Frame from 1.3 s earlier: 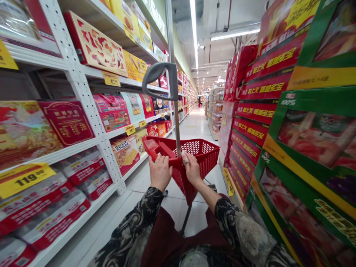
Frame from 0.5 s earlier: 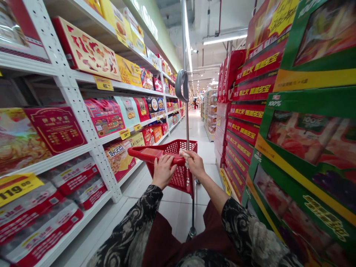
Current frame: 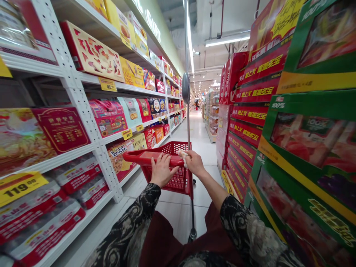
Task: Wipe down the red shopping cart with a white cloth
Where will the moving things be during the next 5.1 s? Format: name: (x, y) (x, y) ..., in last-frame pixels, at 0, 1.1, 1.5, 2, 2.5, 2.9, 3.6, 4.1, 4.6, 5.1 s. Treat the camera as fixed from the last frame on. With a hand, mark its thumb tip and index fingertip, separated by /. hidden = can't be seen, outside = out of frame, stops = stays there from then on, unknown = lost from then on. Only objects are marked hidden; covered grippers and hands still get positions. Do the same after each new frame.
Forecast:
red shopping cart: (170, 168) (179, 167) (179, 167) (177, 167) (183, 167) (184, 166) (179, 167) (178, 167) (176, 167) (175, 168)
white cloth: (183, 155) (190, 152) (188, 153) (185, 151) (195, 150) (194, 147) (175, 148) (173, 153) (164, 155) (182, 155)
left hand: (176, 165)/(172, 156) (177, 169)/(175, 155) (177, 170)/(175, 155) (170, 169)/(166, 154) (182, 171)/(178, 155) (178, 172)/(178, 156) (181, 167)/(183, 149) (176, 161)/(178, 151) (166, 163)/(167, 152) (180, 163)/(184, 154)
right hand: (187, 157)/(180, 153) (194, 150)/(191, 143) (189, 160)/(187, 151) (191, 162)/(185, 151) (198, 159)/(194, 148) (195, 155)/(191, 145) (179, 163)/(177, 147) (188, 161)/(186, 151) (190, 163)/(187, 151) (191, 164)/(188, 151)

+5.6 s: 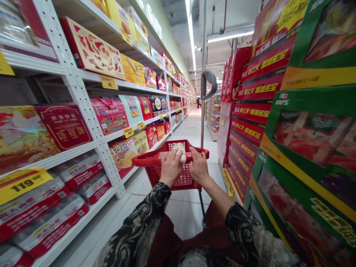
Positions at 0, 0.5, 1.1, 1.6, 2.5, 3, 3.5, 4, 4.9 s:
white cloth: (180, 152) (171, 153) (162, 153) (177, 153) (172, 154) (180, 154) (163, 154) (171, 153) (155, 153)
left hand: (179, 161)/(182, 152) (171, 161)/(173, 152) (162, 161)/(165, 152) (179, 161)/(180, 151) (171, 163)/(175, 154) (181, 164)/(184, 155) (164, 162)/(167, 153) (171, 161)/(175, 152) (154, 161)/(156, 153)

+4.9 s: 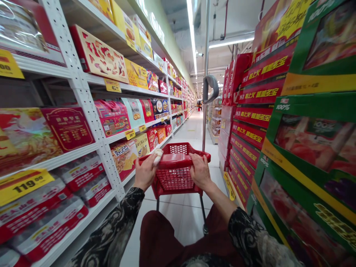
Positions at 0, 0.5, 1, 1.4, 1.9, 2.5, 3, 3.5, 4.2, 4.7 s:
red shopping cart: (177, 168) (179, 169) (180, 170) (179, 169) (180, 169) (181, 169) (184, 169) (185, 170) (182, 169) (181, 169)
white cloth: (157, 156) (164, 157) (181, 158) (172, 158) (174, 159) (168, 158) (186, 159) (184, 159) (189, 155) (187, 156)
left hand: (156, 163)/(159, 155) (163, 163)/(164, 156) (178, 167)/(182, 159) (170, 163)/(173, 157) (172, 167)/(176, 159) (166, 163)/(168, 158) (185, 164)/(187, 158) (182, 164)/(186, 159) (186, 159)/(189, 153) (184, 159)/(187, 154)
right hand: (193, 167)/(189, 154) (193, 160)/(194, 152) (190, 161)/(189, 154) (191, 158)/(190, 152) (192, 161)/(190, 153) (192, 159)/(191, 151) (199, 159)/(197, 152) (206, 158)/(204, 151) (196, 158)/(194, 151) (196, 160)/(193, 154)

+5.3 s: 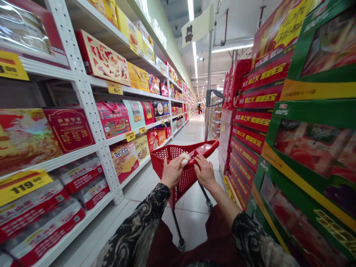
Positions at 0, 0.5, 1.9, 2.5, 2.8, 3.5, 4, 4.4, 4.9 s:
white cloth: (185, 159) (184, 159) (184, 160) (191, 161) (194, 160) (192, 159) (186, 162) (198, 164) (184, 166)
left hand: (182, 165)/(185, 157) (183, 162)/(186, 158) (182, 163)/(185, 158) (191, 162)/(193, 159) (192, 166)/(195, 158) (191, 165)/(193, 157) (184, 166)/(188, 162) (196, 168)/(199, 165) (182, 168)/(186, 165)
right hand: (195, 165)/(192, 158) (195, 165)/(192, 158) (195, 166)/(193, 158) (199, 164)/(197, 156) (203, 162)/(201, 154) (196, 164)/(192, 159) (203, 161)/(198, 157) (213, 160)/(211, 153) (211, 161)/(209, 155)

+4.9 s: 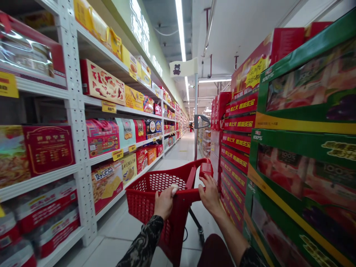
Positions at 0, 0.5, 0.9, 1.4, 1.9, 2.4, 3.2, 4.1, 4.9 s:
red shopping cart: (167, 198) (165, 200) (163, 203) (161, 204) (162, 203) stops
white cloth: (174, 189) (179, 191) (170, 193) (171, 194) (175, 191) (191, 189) (193, 182) (191, 206) (191, 205)
left hand: (172, 192)/(176, 188) (176, 193)/(180, 189) (166, 202)/(171, 190) (169, 201)/(173, 190) (172, 201)/(176, 189) (188, 202)/(192, 191) (189, 204)/(195, 194) (193, 223)/(198, 215) (188, 222)/(194, 215)
right hand: (201, 184)/(199, 177) (208, 182)/(203, 176) (206, 182)/(202, 177) (198, 187)/(194, 184) (199, 188)/(195, 185) (202, 186)/(198, 184) (202, 187)/(197, 184) (199, 194)/(194, 184) (201, 197)/(195, 187)

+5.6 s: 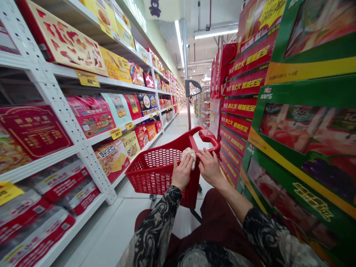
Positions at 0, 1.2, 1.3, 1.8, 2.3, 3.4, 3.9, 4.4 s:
red shopping cart: (168, 170) (166, 171) (166, 171) (164, 174) stops
white cloth: (189, 156) (181, 161) (184, 156) (176, 159) (166, 165) (175, 160) (175, 161) (178, 161)
left hand: (190, 166)/(194, 157) (179, 162)/(180, 158) (183, 160)/(186, 154) (178, 166)/(180, 158) (165, 171)/(168, 162) (173, 170)/(177, 160) (173, 168)/(176, 159) (177, 167)/(180, 158)

